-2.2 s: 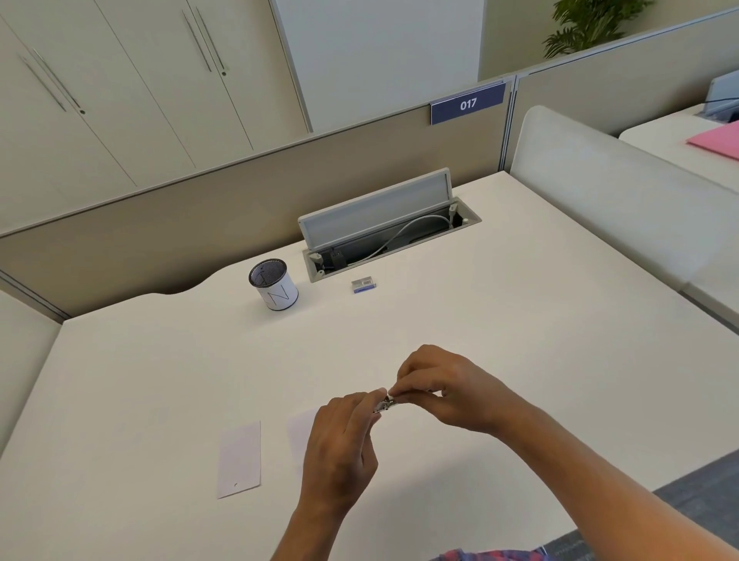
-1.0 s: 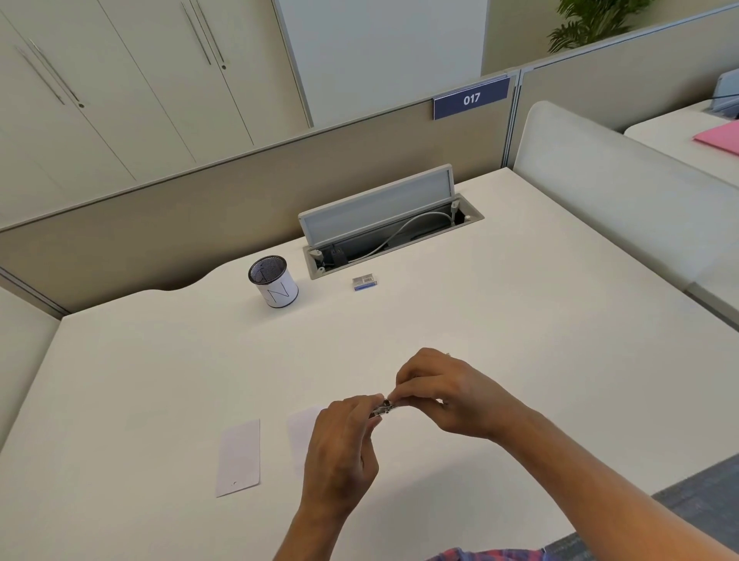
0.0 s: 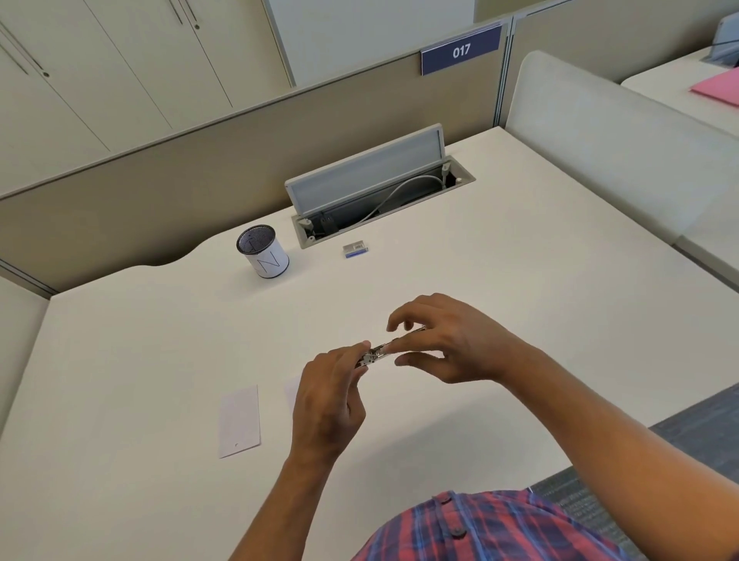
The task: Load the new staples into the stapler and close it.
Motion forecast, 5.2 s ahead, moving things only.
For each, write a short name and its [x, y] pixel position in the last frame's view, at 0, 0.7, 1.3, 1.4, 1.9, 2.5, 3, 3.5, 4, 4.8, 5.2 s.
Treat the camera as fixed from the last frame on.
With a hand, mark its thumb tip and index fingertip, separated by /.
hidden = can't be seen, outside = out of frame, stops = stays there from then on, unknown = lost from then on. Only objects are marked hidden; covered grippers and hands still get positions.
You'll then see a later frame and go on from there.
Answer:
pink and purple stapler: [372, 356] [391, 348] [400, 365] [394, 367] [391, 366] [386, 369] [383, 370] [390, 392] [384, 370] [369, 379] [374, 378]
left hand: [358, 370]/[365, 344] [343, 379]/[379, 343] [357, 401]/[394, 353] [365, 399]/[390, 359] [356, 404]/[383, 358] [379, 385]/[375, 367] [377, 374]/[357, 348] [378, 384]/[361, 363] [380, 364]/[380, 350] [361, 362]/[386, 379] [369, 371]/[390, 377]
right hand: [401, 356]/[394, 349] [414, 347]/[403, 321] [422, 357]/[407, 352] [421, 355]/[410, 351] [411, 355]/[400, 349] [421, 360]/[415, 351] [424, 361]/[419, 354] [422, 375]/[420, 370] [390, 358]/[388, 362] [368, 359]/[361, 353] [362, 364]/[365, 367]

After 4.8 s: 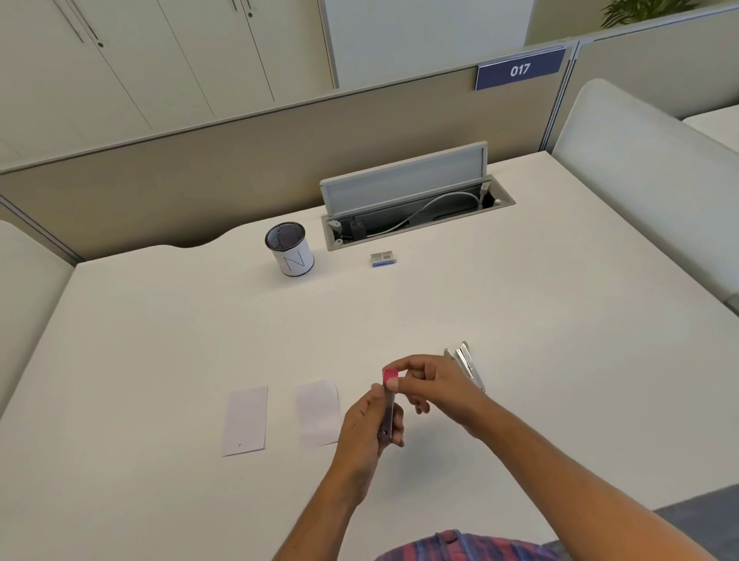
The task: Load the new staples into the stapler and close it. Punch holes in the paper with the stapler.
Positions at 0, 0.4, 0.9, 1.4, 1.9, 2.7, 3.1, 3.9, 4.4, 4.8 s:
pink and purple stapler: [388, 404] [394, 403] [395, 397] [395, 412] [396, 388] [415, 365] [408, 384] [424, 367] [411, 397] [413, 397]
small white paper slip: [319, 413] [319, 413] [319, 413] [322, 416] [343, 415] [369, 389] [359, 382] [372, 381] [361, 385] [362, 387]
left hand: [383, 385]/[406, 406] [390, 396]/[410, 404] [356, 393]/[359, 378] [318, 411]/[311, 381] [333, 406]/[329, 367] [362, 399]/[369, 396] [334, 367]/[372, 378] [355, 385]/[372, 389] [337, 375]/[370, 382] [348, 381]/[371, 390]
right hand: [390, 383]/[383, 375] [384, 387]/[386, 390] [387, 368]/[390, 376] [371, 381]/[377, 387] [366, 393]/[375, 383] [387, 366]/[385, 364] [394, 385]/[383, 384] [401, 360]/[397, 351] [404, 393]/[381, 387] [402, 392]/[383, 383]

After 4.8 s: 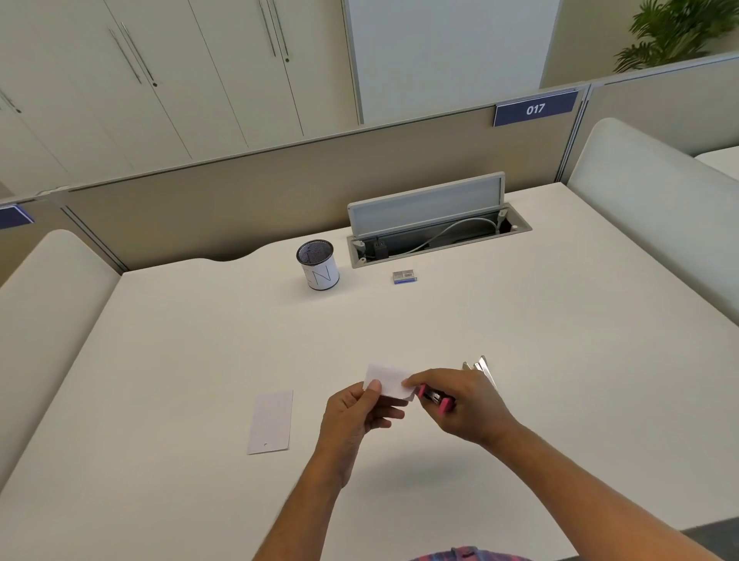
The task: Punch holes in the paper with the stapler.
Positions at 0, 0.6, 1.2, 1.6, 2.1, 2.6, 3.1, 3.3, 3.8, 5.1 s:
pink and purple stapler: [435, 398] [436, 380] [443, 374] [441, 376] [445, 378] [437, 385] [418, 367] [415, 378] [416, 373] [409, 395]
small white paper slip: [389, 382] [391, 371] [399, 365] [397, 369] [396, 369] [394, 362] [366, 356] [368, 356] stops
left hand: [375, 380]/[395, 390] [377, 376]/[398, 383] [379, 380]/[398, 388] [385, 380]/[398, 388] [386, 384]/[396, 390] [384, 380]/[394, 389] [359, 374]/[369, 375] [361, 372]/[372, 375] [364, 373]/[375, 377] [368, 374]/[379, 377]
right hand: [424, 394]/[407, 383] [403, 385]/[415, 394] [409, 376]/[428, 389] [411, 382]/[429, 392] [412, 377]/[423, 386] [408, 373]/[417, 391] [401, 374]/[401, 349] [386, 399]/[403, 363] [390, 389]/[401, 362] [394, 375]/[385, 368]

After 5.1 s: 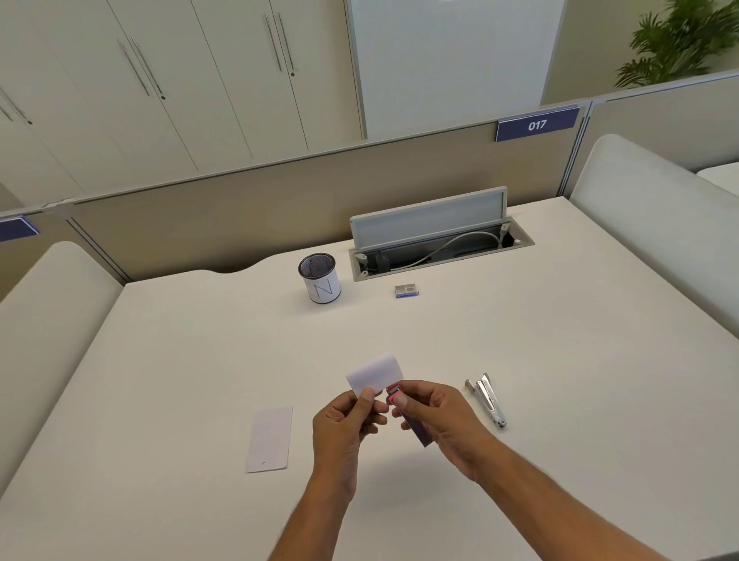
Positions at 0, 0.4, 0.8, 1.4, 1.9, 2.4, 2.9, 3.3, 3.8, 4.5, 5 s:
small white paper slip: [374, 375] [379, 381] [374, 380] [380, 386] [380, 393] [377, 385] [377, 382] [389, 384] [391, 383] [391, 388] [361, 379]
left hand: [368, 393]/[380, 396] [372, 398]/[384, 401] [369, 398]/[380, 404] [374, 404]/[386, 413] [376, 410]/[387, 417] [372, 403]/[383, 410] [372, 400]/[382, 412] [388, 398]/[392, 421] [402, 393]/[396, 389] [387, 391]/[402, 410] [352, 383]/[369, 384]
right hand: [395, 395]/[386, 388] [402, 387]/[391, 381] [400, 381]/[389, 381] [401, 384]/[391, 387] [402, 391]/[391, 398] [401, 384]/[388, 393] [388, 398]/[384, 396] [394, 389]/[393, 406] [397, 386]/[400, 412] [398, 388]/[394, 417] [423, 368]/[386, 387]

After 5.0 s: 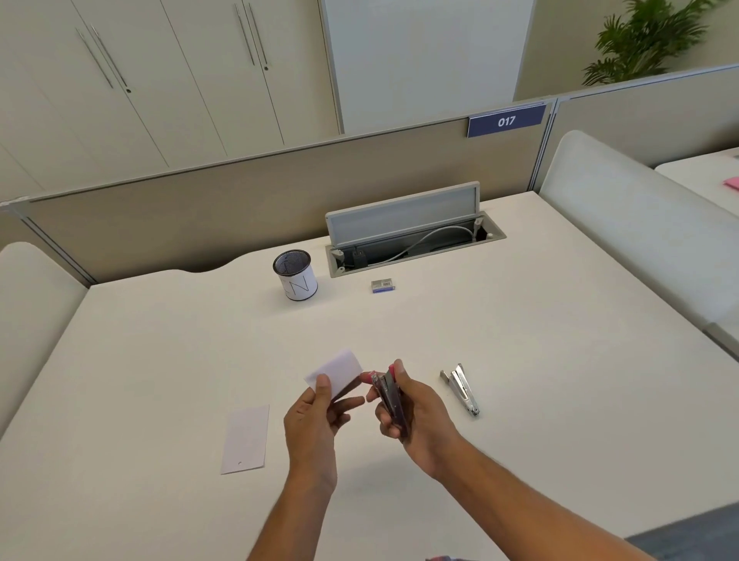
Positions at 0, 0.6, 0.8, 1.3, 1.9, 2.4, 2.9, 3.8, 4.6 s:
pink and purple stapler: [390, 400] [387, 405] [388, 407] [387, 416] [385, 395] [379, 401] [378, 408] [382, 404] [381, 402]
small white paper slip: [335, 374] [349, 370] [345, 372] [341, 375] [341, 376] [338, 376] [341, 379] [340, 379] [345, 374]
left hand: [325, 378]/[343, 378] [338, 373]/[358, 389] [332, 375]/[353, 394] [330, 377]/[351, 395] [329, 379]/[348, 398] [327, 380]/[346, 399] [331, 381]/[350, 400] [332, 382]/[349, 405] [335, 378]/[354, 401]
right hand: [396, 361]/[360, 381] [378, 379]/[367, 388] [365, 398]/[375, 384] [366, 392]/[357, 391] [364, 385]/[369, 392] [369, 380]/[366, 400] [376, 376]/[368, 406] [381, 370]/[367, 401] [385, 369]/[365, 400]

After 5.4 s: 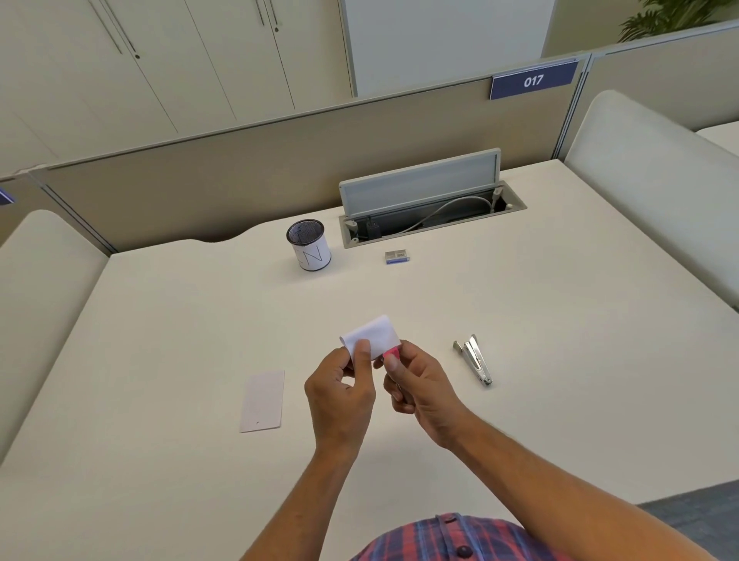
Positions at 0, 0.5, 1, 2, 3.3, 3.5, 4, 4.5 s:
pink and purple stapler: [396, 368] [393, 365] [393, 366] [401, 374] [411, 372] [411, 370] [399, 368] [400, 374]
small white paper slip: [369, 338] [372, 336] [379, 342] [385, 348] [348, 341] stops
left hand: [360, 344]/[368, 372] [362, 342]/[375, 369] [370, 349]/[380, 377] [386, 350]/[388, 356] [336, 344]/[356, 346] stops
right hand: [382, 355]/[376, 359] [381, 351]/[373, 355] [380, 354]/[375, 363] [381, 357]/[383, 369] [418, 334]/[373, 348] [421, 330]/[374, 347] [392, 355]/[378, 359] [393, 347]/[374, 353]

